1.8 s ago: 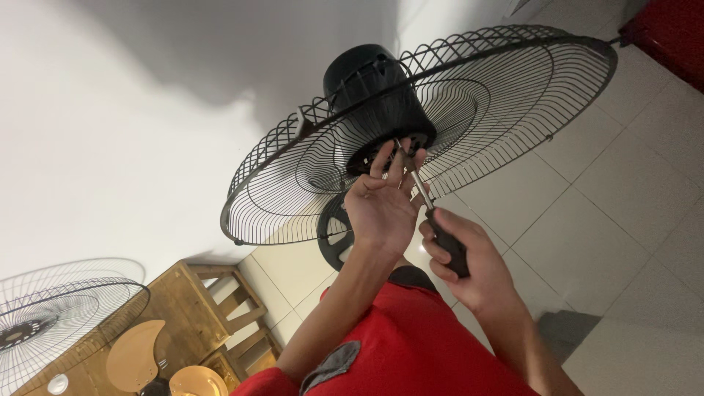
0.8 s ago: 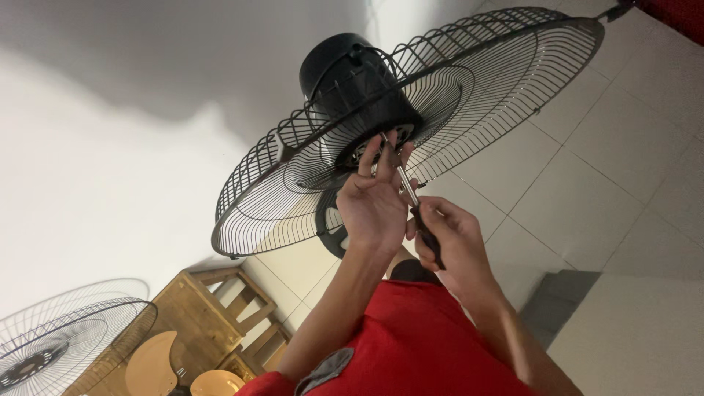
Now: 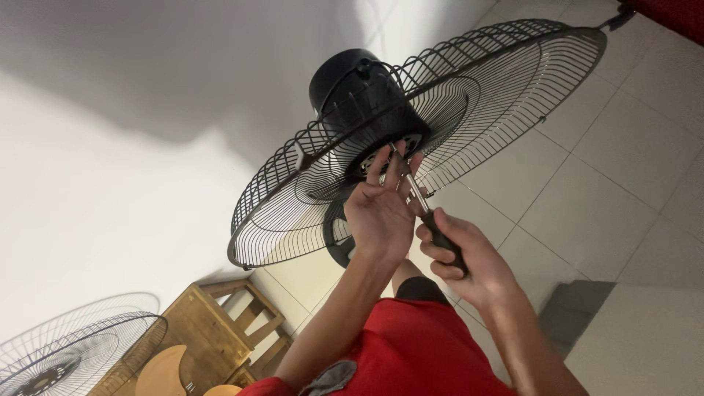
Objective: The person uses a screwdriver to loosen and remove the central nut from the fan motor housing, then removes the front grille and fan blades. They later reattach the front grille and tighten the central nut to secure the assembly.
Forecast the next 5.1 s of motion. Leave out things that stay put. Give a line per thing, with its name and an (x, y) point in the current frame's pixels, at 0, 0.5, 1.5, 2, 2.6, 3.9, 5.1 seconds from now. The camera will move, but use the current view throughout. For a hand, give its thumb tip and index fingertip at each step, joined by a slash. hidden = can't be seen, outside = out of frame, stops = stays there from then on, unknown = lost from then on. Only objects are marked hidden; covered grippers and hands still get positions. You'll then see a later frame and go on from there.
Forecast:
black wire rear fan grille: (416, 143) (418, 141) (413, 143) (406, 144) (400, 142) (412, 143) (413, 140)
right hand: (443, 210)/(419, 218) (435, 221)/(426, 226) (420, 227)/(423, 237) (420, 225)/(422, 217) (430, 212)/(418, 222) (424, 220)/(423, 226) (439, 219)/(428, 226)

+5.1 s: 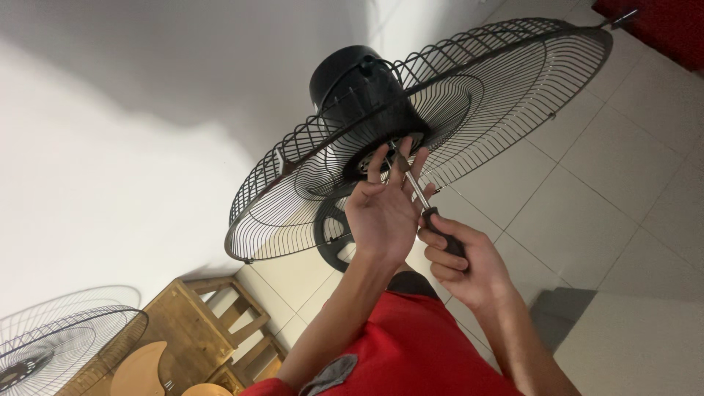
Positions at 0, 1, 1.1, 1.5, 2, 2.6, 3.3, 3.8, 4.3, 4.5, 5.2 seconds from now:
black wire rear fan grille: (418, 140) (413, 140) (412, 140) (413, 141) (407, 139) (402, 142) (404, 140) (407, 140) (402, 139) (407, 139) (412, 143)
right hand: (440, 219)/(428, 225) (442, 215)/(427, 221) (440, 216)/(427, 222) (440, 216)/(422, 228) (443, 203)/(431, 217) (439, 212)/(422, 223) (441, 212)/(420, 221) (426, 222)/(437, 219) (431, 209)/(419, 232) (425, 212)/(430, 227) (414, 217)/(428, 221)

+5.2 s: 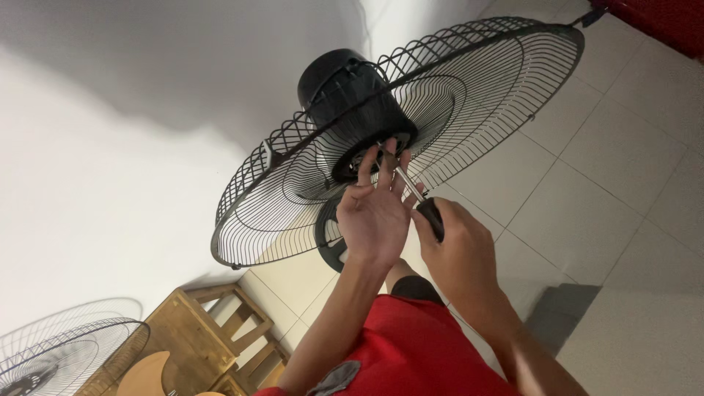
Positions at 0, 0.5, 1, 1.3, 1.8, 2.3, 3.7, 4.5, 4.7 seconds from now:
black-handled screwdriver: (421, 201) (409, 200) (416, 197) (415, 197) (416, 192) (414, 188) (409, 182) stops
black wire rear fan grille: (397, 141) (388, 134) (386, 138) (389, 134) (381, 135) (384, 144) (372, 137) stops
left hand: (368, 185)/(378, 144) (365, 182)/(373, 139) (368, 188)/(374, 143) (362, 183)/(374, 139) (315, 221)/(320, 202) (279, 122)/(266, 73) (272, 84)/(278, 68) (268, 88)/(285, 59) (269, 89)/(282, 58)
right hand: (402, 216)/(418, 219) (424, 196)/(409, 214) (411, 213)/(421, 213) (411, 207)/(412, 220) (421, 198)/(413, 210) (408, 199)/(412, 211) (403, 196)/(413, 191) (403, 204)/(413, 185) (409, 199)/(421, 186)

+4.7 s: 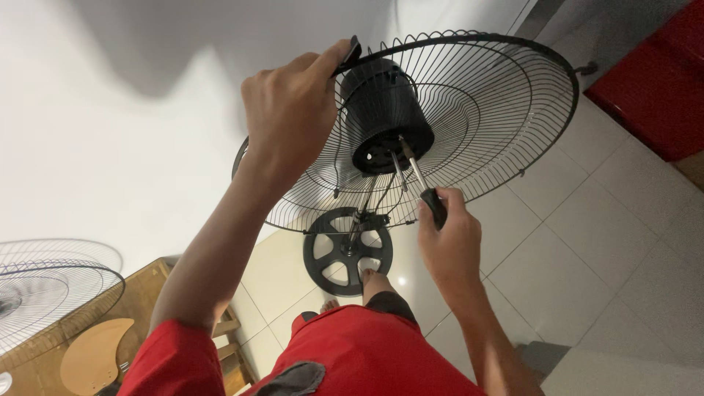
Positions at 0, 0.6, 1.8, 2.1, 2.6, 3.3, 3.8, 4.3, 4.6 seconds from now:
left hand: (327, 69)/(347, 45) (323, 67)/(344, 45) (324, 66)/(345, 44) (325, 67)/(341, 49) (324, 73)/(342, 55) (321, 76)/(344, 55) (321, 78)/(342, 57) (321, 84)/(342, 61) (321, 86)/(342, 61)
right hand: (420, 202)/(433, 193) (425, 192)/(431, 188) (424, 184)/(416, 198) (407, 202)/(416, 200) (425, 183)/(418, 202) (415, 184)/(415, 202) (407, 201)/(411, 211) (425, 187)/(415, 195) (432, 183)/(421, 188)

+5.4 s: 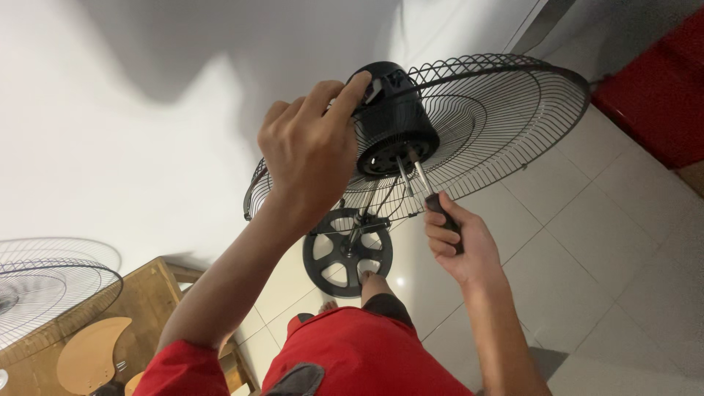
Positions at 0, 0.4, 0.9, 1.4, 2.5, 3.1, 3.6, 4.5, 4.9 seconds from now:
left hand: (337, 106)/(360, 78) (329, 95)/(356, 75) (330, 92)/(355, 78) (330, 96)/(355, 78) (326, 95)/(347, 79) (326, 92)/(342, 81) (320, 94)/(341, 80) stops
right hand: (447, 193)/(436, 206) (437, 199)/(428, 209) (429, 196)/(417, 217) (438, 197)/(426, 214) (424, 205)/(416, 218) (420, 202)/(415, 217) (419, 202)/(416, 219) (419, 214)/(422, 215) (428, 205)/(416, 212)

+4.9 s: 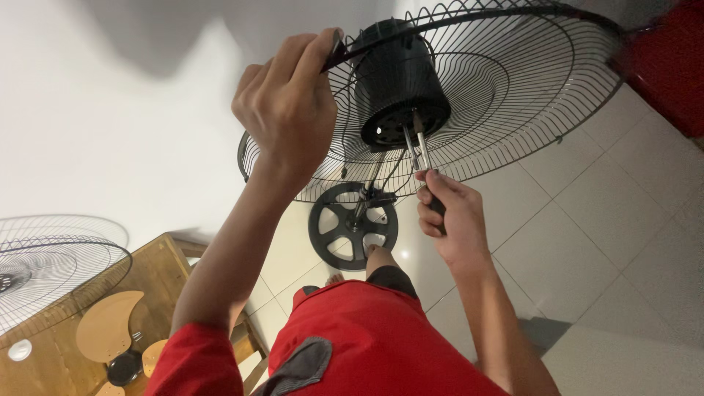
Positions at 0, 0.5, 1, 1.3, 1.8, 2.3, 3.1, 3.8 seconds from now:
right hand: (434, 175)/(421, 183) (428, 185)/(434, 181) (439, 175)/(427, 184) (438, 172)/(430, 181) (433, 175)/(424, 187) (417, 186)/(416, 203) (418, 184)/(419, 198) (441, 177)/(422, 177)

